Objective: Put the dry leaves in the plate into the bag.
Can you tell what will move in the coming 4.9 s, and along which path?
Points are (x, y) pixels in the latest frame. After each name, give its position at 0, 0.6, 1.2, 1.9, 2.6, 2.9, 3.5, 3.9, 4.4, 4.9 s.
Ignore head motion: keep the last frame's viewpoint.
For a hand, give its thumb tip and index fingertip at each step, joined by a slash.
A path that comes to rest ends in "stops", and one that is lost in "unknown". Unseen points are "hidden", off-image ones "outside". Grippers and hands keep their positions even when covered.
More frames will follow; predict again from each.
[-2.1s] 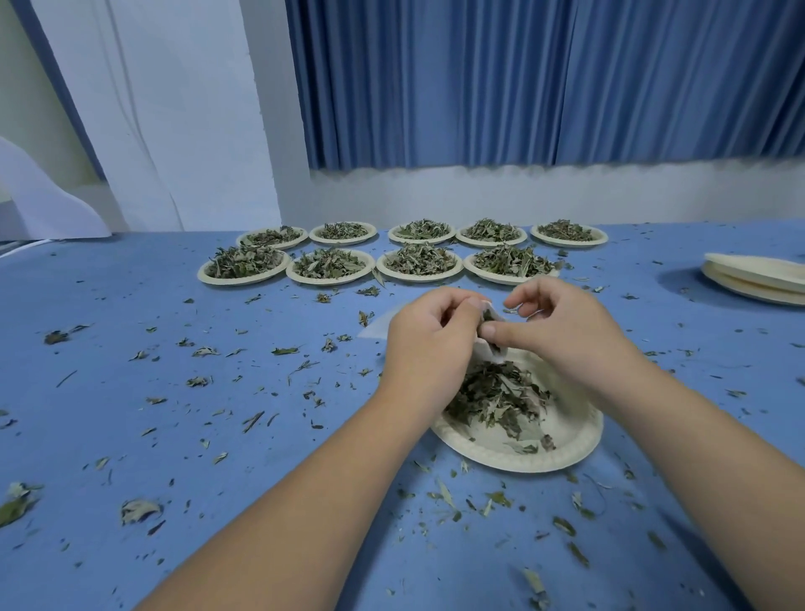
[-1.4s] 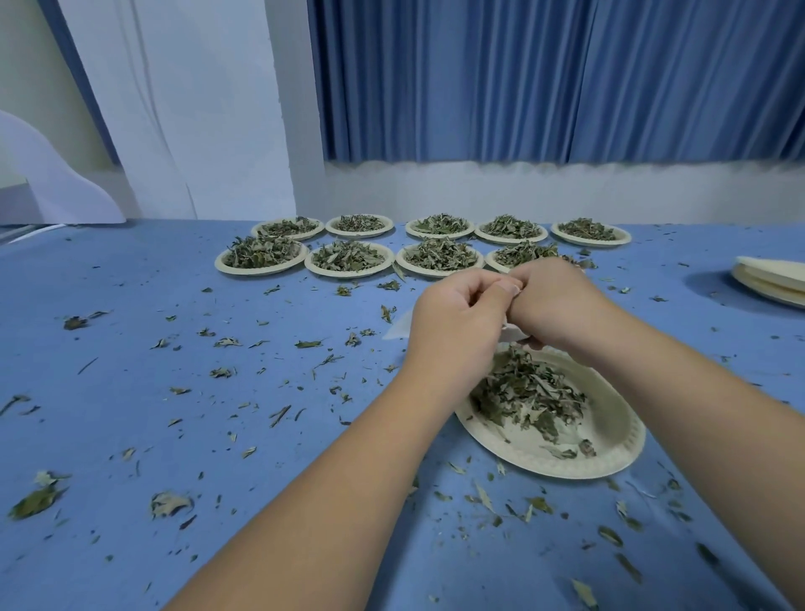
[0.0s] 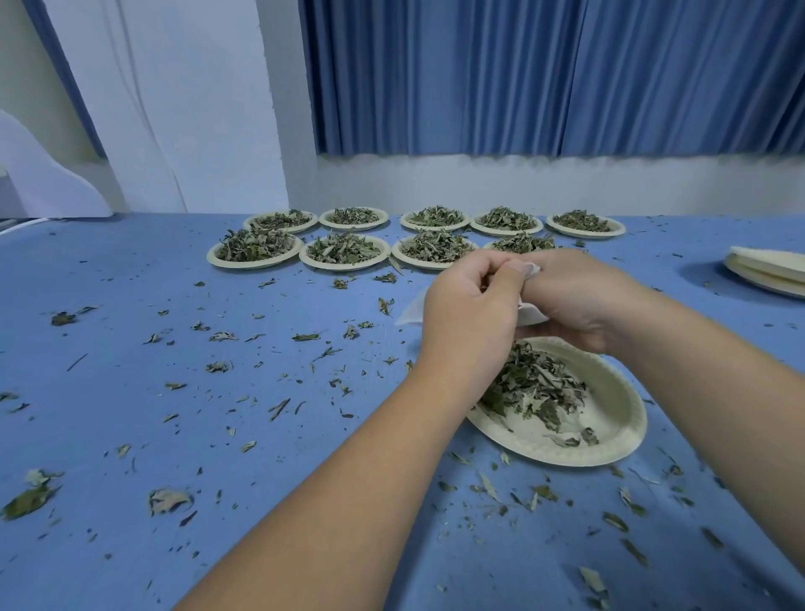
white mesh drawstring bag: (525, 310) (506, 294) (494, 297) (493, 299) (455, 282) (462, 292) (475, 301) (479, 305) (497, 324) (518, 333)
large handful of dry leaves: (537, 383) (537, 383) (537, 383) (537, 383) (537, 383) (537, 383) (535, 384) (544, 378) (569, 348) (559, 338)
left hand: (521, 270)/(537, 278) (485, 263)/(504, 274) (464, 257)/(484, 268) (463, 255)/(483, 269) (423, 249)/(439, 254) (435, 259)/(449, 267) (449, 267)/(465, 276) (454, 270)/(469, 277) (482, 284)/(486, 288) (513, 299)/(516, 301)
right hand: (495, 304)/(475, 300) (494, 315)/(478, 300) (469, 297)/(467, 292) (490, 285)/(501, 294) (526, 417)/(490, 373) (523, 420)/(495, 364) (513, 397)/(497, 375) (526, 379)/(506, 365) (553, 360)/(560, 349) (545, 343)/(535, 332)

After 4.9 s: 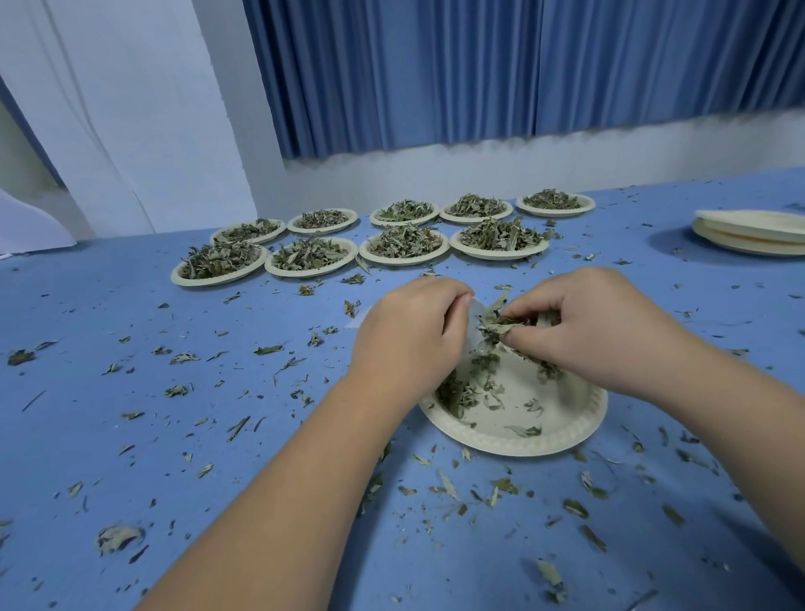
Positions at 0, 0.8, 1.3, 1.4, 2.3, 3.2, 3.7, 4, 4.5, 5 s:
white mesh drawstring bag: (473, 324) (490, 335) (488, 338) (488, 338) (488, 324) (485, 324) (486, 321) (493, 317) (475, 310) (484, 317)
large handful of dry leaves: (506, 326) (507, 320) (501, 324) (502, 325) (520, 303) (503, 311) (493, 310) (492, 310) (488, 310) (497, 305)
left hand: (463, 290)/(469, 291) (481, 297)/(494, 307) (477, 300)/(498, 310) (477, 300)/(498, 310) (478, 292)/(497, 299) (471, 287)/(491, 291) (473, 285)/(491, 292) (480, 289)/(503, 299) (450, 276)/(471, 278) (469, 281)/(487, 287)
right hand: (498, 332)/(486, 321) (484, 338)/(514, 308) (486, 324)/(489, 322) (486, 324)/(483, 322) (484, 318)/(497, 287) (495, 312)/(491, 277) (488, 310)/(475, 309) (481, 316)/(506, 308) (478, 336)/(500, 293) (486, 318)/(493, 310)

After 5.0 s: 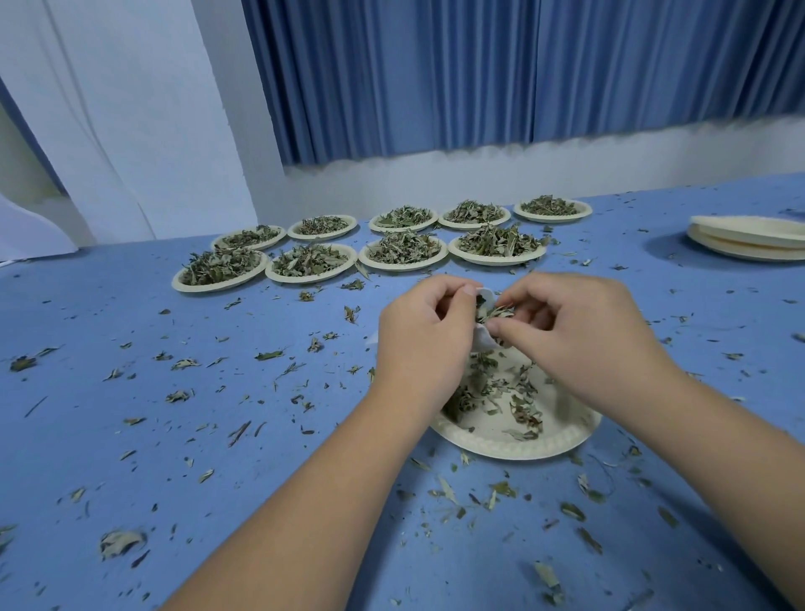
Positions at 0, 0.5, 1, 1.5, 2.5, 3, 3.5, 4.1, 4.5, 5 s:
white mesh drawstring bag: (482, 322) (485, 322) (479, 317) (431, 293) (404, 283) (432, 307) (452, 318) (480, 335) stops
large handful of dry leaves: (493, 311) (470, 302) (448, 293) (427, 284) (398, 276) hidden hidden hidden hidden hidden
small handful of dry leaves: (467, 393) (467, 393) (467, 393) (467, 393) (458, 394) (466, 390) (502, 310) stops
left hand: (466, 287)/(484, 293) (471, 285)/(491, 291) (460, 277)/(484, 286) (399, 254)/(422, 259) (369, 248)/(388, 253) (404, 270)/(422, 276) (430, 278)/(441, 287) (468, 289)/(484, 300) (465, 289)/(484, 297) (473, 291)/(496, 300)
right hand: (483, 323)/(490, 315) (484, 315)/(467, 321) (461, 305)/(475, 298) (452, 352)/(473, 334) (435, 402)/(420, 392) (443, 397)/(433, 395) (472, 313)/(470, 314) (480, 330)/(459, 305) (478, 331)/(467, 310) (483, 317)/(479, 312)

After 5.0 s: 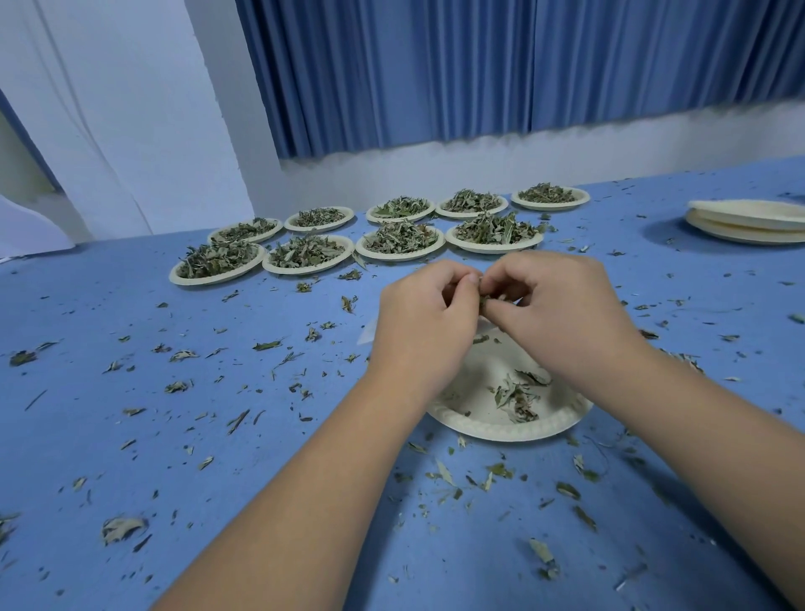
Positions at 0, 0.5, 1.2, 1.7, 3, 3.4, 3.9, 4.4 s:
white mesh drawstring bag: (481, 317) (481, 316) (501, 315) (459, 298) (415, 293) (414, 294) (417, 294) (421, 295)
small handful of dry leaves: (494, 300) hidden hidden (457, 287) (420, 279) (418, 280) (421, 283) (424, 285)
left hand: (468, 276)/(491, 285) (468, 272)/(489, 280) (486, 273)/(511, 283) (434, 257)/(452, 264) (386, 248)/(407, 253) (383, 250)/(405, 254) (387, 252)/(407, 257) (391, 251)/(412, 257)
right hand: (479, 302)/(475, 297) (471, 303)/(462, 303) (479, 304)/(483, 304) (464, 303)/(457, 298) (480, 381)/(458, 348) (526, 353)/(484, 357) (560, 329)/(513, 346) (515, 368)/(477, 361)

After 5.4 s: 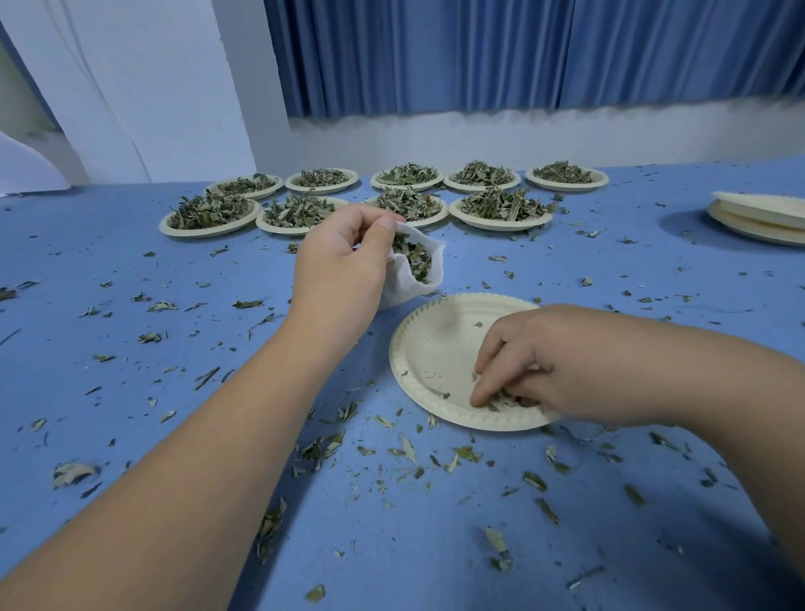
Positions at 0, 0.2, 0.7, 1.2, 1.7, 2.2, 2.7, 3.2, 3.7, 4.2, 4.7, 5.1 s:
white mesh drawstring bag: (409, 266) (409, 266) (411, 264) (410, 264) (415, 264) (445, 278) (439, 276) (411, 263) (400, 244) (410, 244) (424, 256) (429, 255)
small handful of dry leaves: (414, 256) (413, 256) (414, 256) (413, 257) (419, 258) (443, 270) hidden hidden hidden hidden hidden hidden
pinch of dry leaf scraps: (506, 397) (514, 388) (503, 379) (500, 392) (502, 388) (498, 302) (440, 254) (407, 233) (379, 214) (395, 221) hidden hidden
left hand: (382, 217)/(405, 227) (383, 217)/(405, 226) (386, 215)/(407, 225) (384, 216)/(408, 226) (390, 214)/(412, 225) (428, 232)/(449, 240) (422, 225)/(448, 239) (391, 209)/(417, 210) (370, 201)/(395, 197) (382, 202)/(407, 196) (409, 213)/(437, 219) (405, 210)/(428, 223)
right hand: (498, 379)/(461, 409) (493, 351)/(472, 359) (471, 405)/(483, 373) (492, 382)/(480, 377) (512, 387)/(492, 397) (488, 303)/(483, 294) (438, 250)/(416, 249) (409, 228)/(390, 236) (392, 215)/(371, 214) (397, 229)/(395, 234) (410, 255)/(416, 251) (412, 252)/(415, 250)

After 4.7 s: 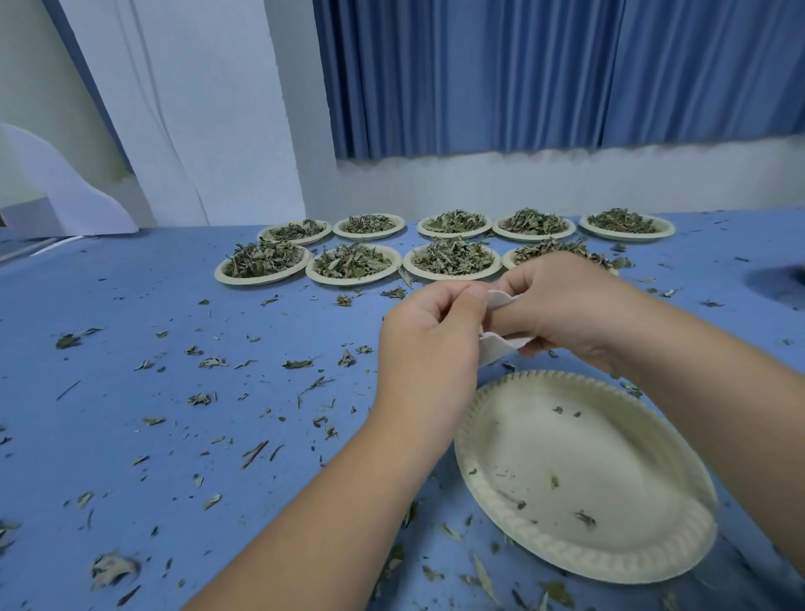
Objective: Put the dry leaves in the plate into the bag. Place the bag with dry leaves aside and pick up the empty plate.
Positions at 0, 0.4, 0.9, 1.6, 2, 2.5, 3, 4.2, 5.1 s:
white mesh drawstring bag: (497, 334) (493, 330) (488, 334) (484, 321) (505, 324) hidden outside outside outside
left hand: (482, 288)/(519, 300) (478, 284)/(505, 301) (476, 283)/(513, 298) (467, 279)/(500, 292) (492, 283)/(527, 295) (510, 213)/(554, 203) outside outside (686, 310)/(735, 301)
right hand: (478, 328)/(484, 323) (479, 324)/(482, 321) (485, 334)/(477, 329) (472, 350)/(459, 325) (487, 320)/(473, 331) (596, 285)/(555, 242) outside outside outside

